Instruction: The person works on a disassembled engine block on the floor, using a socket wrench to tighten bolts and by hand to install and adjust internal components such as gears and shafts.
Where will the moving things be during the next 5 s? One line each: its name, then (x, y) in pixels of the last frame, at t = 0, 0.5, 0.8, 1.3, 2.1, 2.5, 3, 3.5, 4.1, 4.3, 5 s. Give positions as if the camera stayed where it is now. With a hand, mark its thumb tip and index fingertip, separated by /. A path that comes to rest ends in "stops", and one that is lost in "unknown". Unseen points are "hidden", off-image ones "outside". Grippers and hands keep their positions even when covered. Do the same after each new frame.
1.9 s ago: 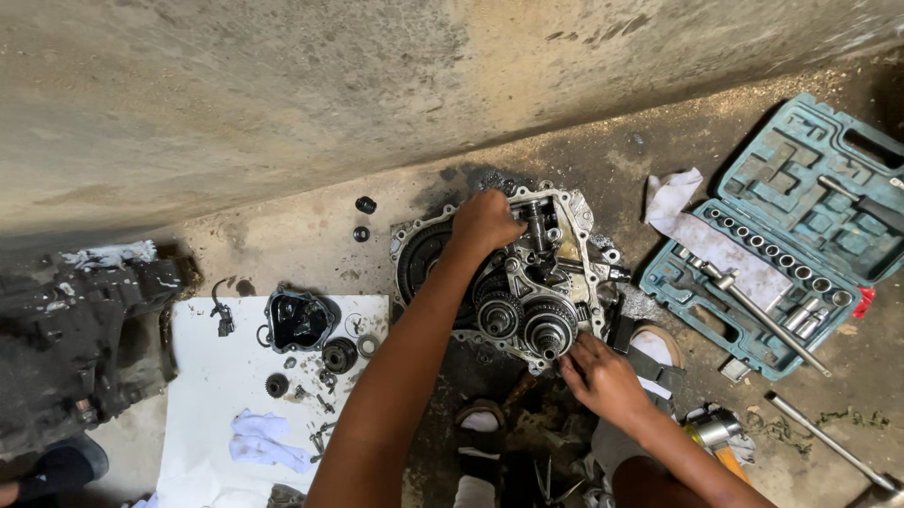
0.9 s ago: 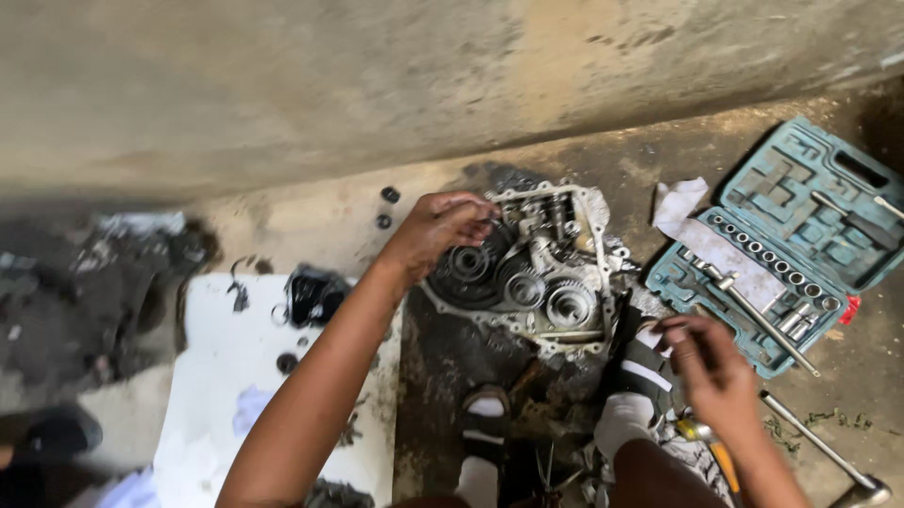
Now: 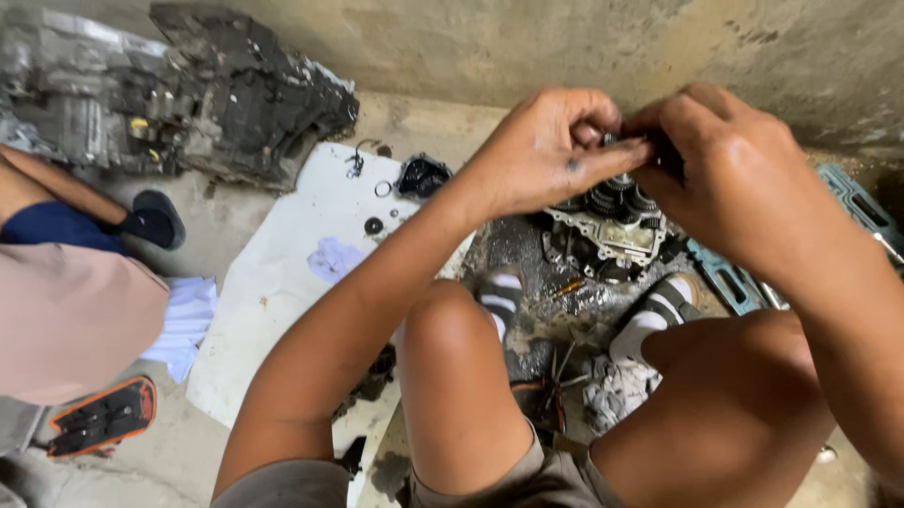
small black bolts: hidden hidden (600, 82) (645, 78) (610, 73) (541, 65) hidden hidden hidden hidden hidden
left hand: (629, 157)/(617, 151) (565, 108)/(573, 117) (604, 119)/(607, 128) (638, 108)/(635, 74) (628, 111)/(612, 78) (553, 104)/(541, 100) (423, 181)/(413, 179) (429, 215)/(424, 218) (479, 222)/(476, 216) (479, 222)/(475, 210) (480, 213)/(475, 197)
right hand: (642, 175)/(645, 131) (590, 129)/(605, 77) (614, 138)/(612, 105) (655, 124)/(659, 111) (630, 117)/(638, 101) (699, 100)/(706, 71) (709, 215)/(717, 214) (728, 247)/(734, 248) (747, 279)/(751, 281) (743, 278)/(748, 278) (712, 234)/(712, 228)

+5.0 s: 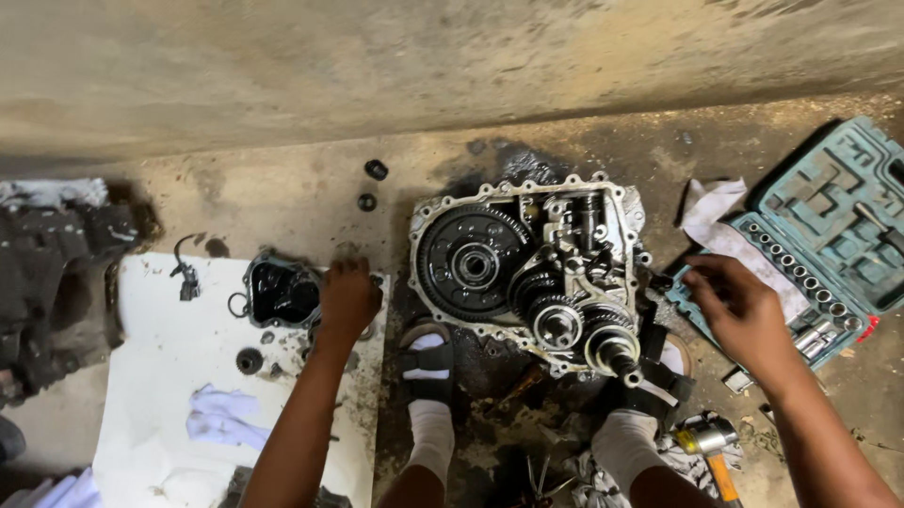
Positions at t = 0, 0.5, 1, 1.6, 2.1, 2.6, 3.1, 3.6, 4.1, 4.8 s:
metal gear selector assembly with spring: (579, 222) (579, 226) (574, 235) (573, 235) (575, 235) (601, 227) (677, 221) (619, 193) (461, 218) (356, 249)
left hand: (378, 283)/(364, 262) (546, 254)/(540, 231) (547, 270)/(545, 254) (546, 272)/(539, 256) (543, 275)/(539, 259) (541, 270)/(534, 256) (546, 263)/(541, 245) (540, 199)/(543, 167) (431, 216)/(439, 197) (332, 258)/(329, 244)
right hand: (692, 284)/(690, 265) (582, 232)/(574, 201) (568, 248)/(558, 218) (569, 234)/(562, 219) (567, 231)/(557, 212) (599, 220)/(586, 200) (684, 197)/(676, 188) (612, 167)/(591, 147) (427, 210)/(415, 185) (641, 158)/(625, 158)

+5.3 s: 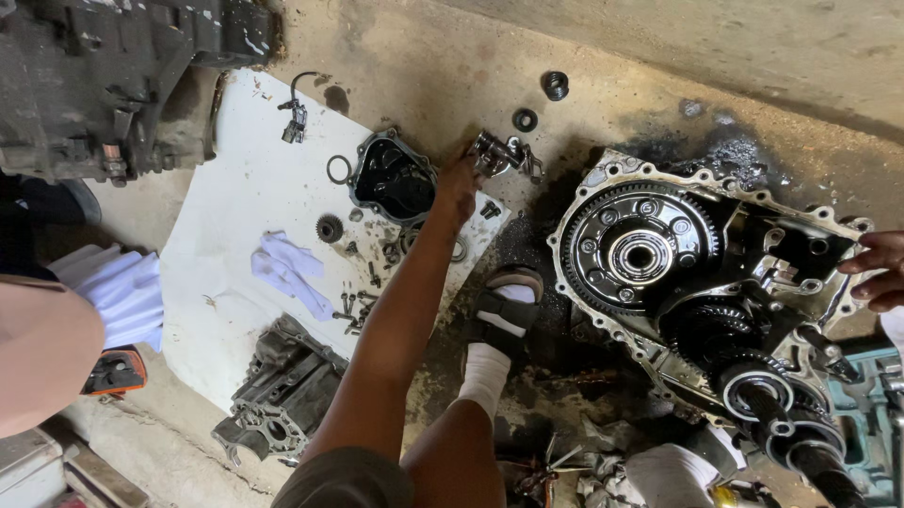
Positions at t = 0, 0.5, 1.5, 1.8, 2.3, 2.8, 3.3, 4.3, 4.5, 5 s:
shift fork and rod assembly: (798, 327) (798, 327) (798, 327) (798, 327) (776, 336) (761, 339) (766, 342) (799, 340) stops
left hand: (480, 146)/(483, 125) (480, 150)/(477, 137) (676, 287)/(682, 260) (679, 303)/(702, 260) (663, 320)/(713, 258) (654, 322)/(712, 260) (686, 307)/(740, 254) (701, 405)/(777, 353) (632, 435)/(722, 369) (611, 420)/(720, 380)
right hand: (845, 235)/(820, 218) (902, 278)/(893, 252) (794, 315)/(782, 289) (753, 315)/(748, 271) (697, 300)/(691, 268) (690, 299)/(689, 269) (715, 295)/(718, 270) (743, 436)/(725, 389) (748, 426)/(732, 387) (732, 502)/(754, 414)

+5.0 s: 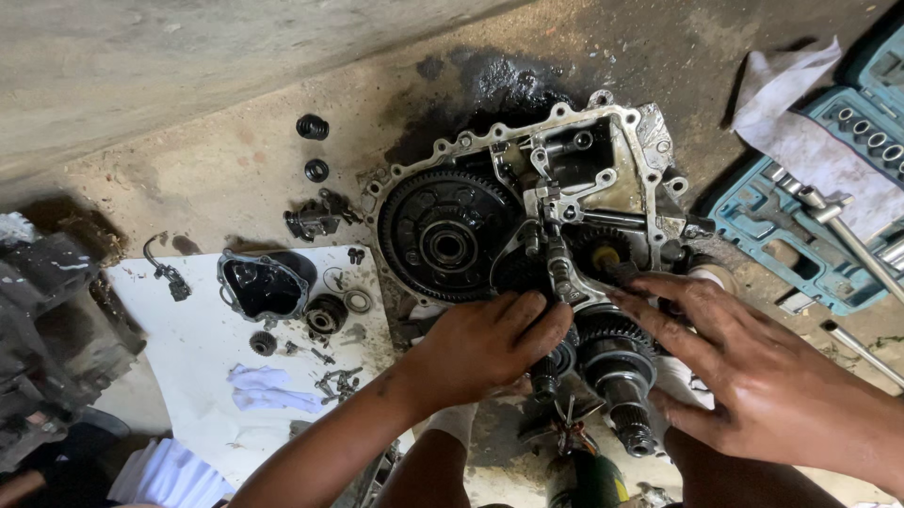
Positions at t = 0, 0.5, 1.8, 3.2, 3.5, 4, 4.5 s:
shift fork and rod assembly: (559, 268) (559, 268) (555, 265) (565, 267) (573, 272) (570, 274) (591, 274)
left hand: (522, 392)/(566, 315) (539, 382)/(542, 289) (529, 208)/(536, 184) (519, 298)/(552, 249) (513, 297)/(560, 256) (520, 298)/(561, 261) (533, 299)/(565, 256)
right hand: (669, 404)/(634, 317) (672, 358)/(641, 265) (546, 219)/(539, 215) (516, 208)/(531, 219) (522, 210)/(535, 224) (526, 211)/(535, 222) (565, 211)/(549, 200)

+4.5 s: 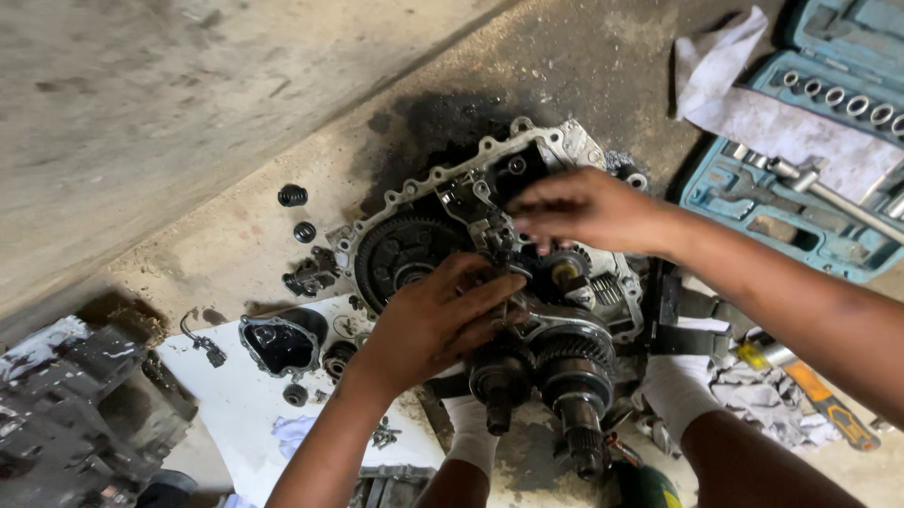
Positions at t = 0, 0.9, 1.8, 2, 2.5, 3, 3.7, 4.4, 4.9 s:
shift fork and rod assembly: (518, 303) (513, 295) (511, 295) (520, 283) (529, 273) (515, 290) (518, 264) (527, 261) (519, 260)
short gear shaft with bearing: (500, 378) (500, 378) (500, 378) (500, 378) (500, 378) (500, 378) (517, 334) (525, 327) (515, 344)
left hand: (501, 325)/(519, 281) (496, 242)/(494, 209) (493, 240)/(501, 206) (496, 236)/(501, 202) (494, 212)/(489, 187) (524, 290)/(509, 231) (558, 339)/(538, 254) (565, 349)/(552, 257) (550, 365)/(540, 276)
right hand: (526, 231)/(513, 222) (546, 185)/(533, 159) (536, 185)/(527, 159) (536, 179)/(529, 154) (656, 341)/(616, 262) (572, 366)/(612, 257) (578, 331)/(564, 279) (587, 348)/(578, 279) (583, 344)/(581, 289)

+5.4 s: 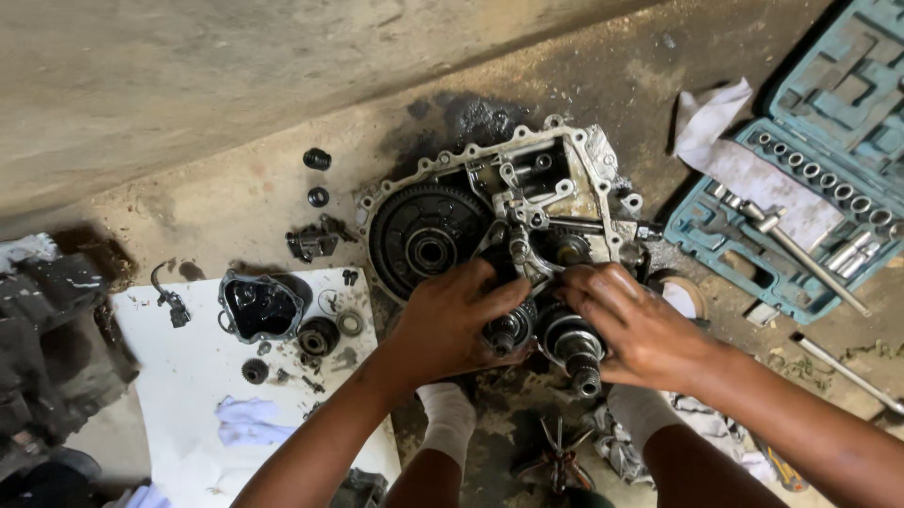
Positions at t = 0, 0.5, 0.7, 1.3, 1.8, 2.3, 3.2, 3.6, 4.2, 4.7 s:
shift fork and rod assembly: (521, 247) (527, 251) (537, 252) (559, 224) (548, 251) (537, 270) (528, 277) (539, 273) (580, 222) (605, 188)
short gear shaft with bearing: (506, 326) (510, 331) (516, 330) (533, 298) (523, 330) (518, 337) (513, 344) (511, 318) stops
left hand: (520, 347)/(528, 283) (518, 359)/(531, 288) (528, 362)/(542, 284) (559, 328)/(562, 243) (533, 371)/(551, 286) (499, 391)/(536, 312) (499, 397)/(535, 320) (465, 266)/(468, 251) (524, 208)/(521, 194) (559, 190)/(551, 186)
right hand: (596, 373)/(572, 297) (613, 385)/(582, 303) (633, 376)/(593, 299) (596, 238)/(586, 224) (553, 275)/(567, 274) (554, 301)/(545, 293) (545, 307)/(536, 285) (551, 303)/(553, 276) (597, 251)/(599, 241) (620, 222)/(617, 217)

